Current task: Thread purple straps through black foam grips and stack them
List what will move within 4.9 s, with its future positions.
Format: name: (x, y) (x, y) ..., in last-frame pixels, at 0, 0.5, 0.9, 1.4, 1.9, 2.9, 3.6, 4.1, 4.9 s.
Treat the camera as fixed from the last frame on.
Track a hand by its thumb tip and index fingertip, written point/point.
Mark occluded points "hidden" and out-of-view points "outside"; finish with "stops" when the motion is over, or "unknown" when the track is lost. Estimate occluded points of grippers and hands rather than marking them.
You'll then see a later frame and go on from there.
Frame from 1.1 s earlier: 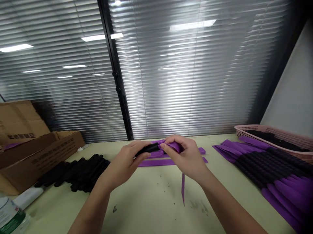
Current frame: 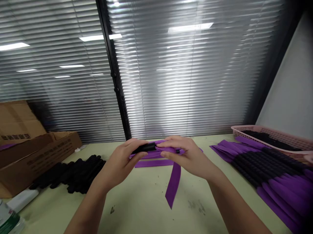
black foam grip: (143, 148) (146, 151) (143, 149) (145, 151) (127, 136) (136, 139) (141, 143) (148, 138) (151, 141)
purple strap: (169, 150) (164, 148) (159, 145) (158, 148) (121, 116) (124, 130) (139, 142) (144, 138) (148, 140)
left hand: (146, 153)/(153, 142) (149, 157)/(156, 145) (144, 154)/(151, 143) (147, 155)/(154, 144) (127, 131)/(132, 130) (127, 132)/(131, 131) (120, 132)/(123, 128) (125, 133)/(125, 126) (127, 134)/(128, 128)
right hand: (162, 154)/(155, 147) (160, 155)/(157, 163) (158, 159)/(152, 154) (159, 153)/(155, 156) (170, 143)/(163, 127) (146, 153)/(155, 162) (168, 152)/(177, 158) (189, 137)/(187, 130) (160, 145)/(159, 141)

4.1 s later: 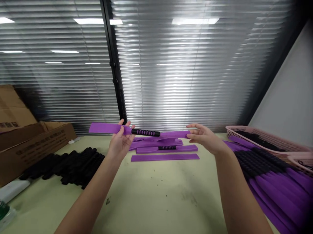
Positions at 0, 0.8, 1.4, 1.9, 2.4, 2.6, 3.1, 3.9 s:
black foam grip: (146, 133) (149, 136) (150, 136) (151, 136) (146, 135) (144, 134) (145, 134) (149, 138)
purple strap: (143, 133) (146, 135) (148, 135) (148, 136) (144, 134) (144, 134) (144, 134) (148, 138)
left hand: (123, 127)/(123, 119) (125, 128)/(126, 121) (126, 127)/(128, 120) (135, 129)/(132, 120) (131, 129)/(126, 119) (130, 129)/(125, 120) (130, 129)/(126, 121) (132, 131)/(126, 124)
right hand: (188, 134)/(186, 127) (159, 140)/(157, 136) (159, 141)/(159, 136) (158, 142)/(159, 135) (180, 145)/(176, 132) (192, 140)/(186, 128) (164, 142)/(164, 129) (157, 145)/(161, 140)

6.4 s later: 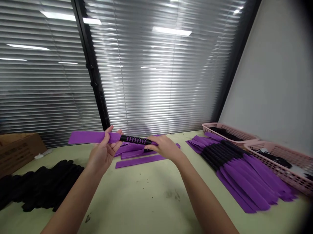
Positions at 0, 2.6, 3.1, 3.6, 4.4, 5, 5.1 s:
black foam grip: hidden hidden hidden hidden (110, 167) (111, 182) (109, 181)
purple strap: (148, 160) (148, 160) (148, 160) (148, 160) (148, 160) (158, 172) (158, 172)
left hand: (108, 133)/(113, 125) (112, 173)/(111, 166) (101, 175)/(100, 164) (52, 184)/(57, 174) (108, 172)/(113, 162) (102, 174)/(104, 167) (100, 173)/(102, 167)

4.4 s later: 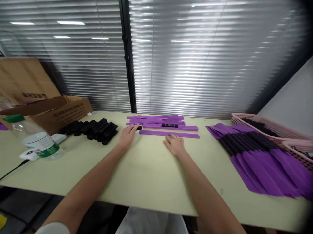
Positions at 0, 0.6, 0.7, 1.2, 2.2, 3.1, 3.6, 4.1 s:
black foam grip: (135, 129) (135, 138) (134, 137) (139, 143) (133, 144) (145, 144) stops
purple strap: (169, 134) (172, 140) (172, 140) (173, 142) (174, 142) (178, 144) stops
left hand: (134, 131)/(138, 126) (130, 131)/(132, 127) (129, 130)/(130, 126) (147, 142)/(147, 137) (142, 143)/(146, 143) (150, 145)/(149, 138) (152, 143)/(151, 139) (150, 141)/(150, 136)
right hand: (164, 140)/(166, 136) (168, 142)/(169, 139) (168, 142)/(169, 139) (168, 141)/(168, 142) (172, 140)/(170, 137) (158, 143)/(151, 136) (157, 144)/(148, 138) (153, 144)/(149, 138)

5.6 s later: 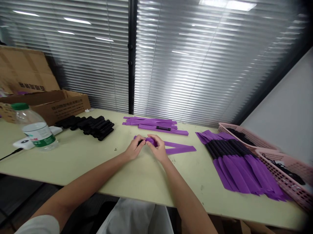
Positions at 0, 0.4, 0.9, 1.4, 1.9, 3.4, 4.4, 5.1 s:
left hand: (144, 141)/(145, 141) (144, 142)/(146, 141) (143, 147)/(146, 142) (143, 144)/(145, 140) (144, 145)/(146, 141) (140, 140)/(141, 136) (141, 141)/(143, 137) (145, 145)/(147, 141)
right hand: (147, 142)/(147, 136) (146, 143)/(147, 141) (144, 146)/(144, 144) (146, 145)/(146, 145) (147, 145)/(144, 145) (151, 142)/(148, 141) (150, 143)/(146, 139) (148, 144)/(144, 142)

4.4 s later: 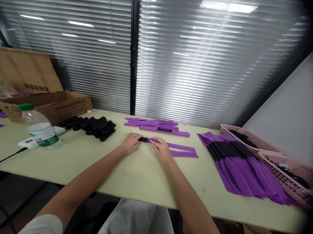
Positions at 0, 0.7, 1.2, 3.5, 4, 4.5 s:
purple strap: (171, 146) (170, 145) (171, 145) (172, 154) stops
left hand: (142, 142)/(144, 138) (146, 146)/(149, 142) (146, 146)/(148, 141) (147, 147)/(149, 144) stops

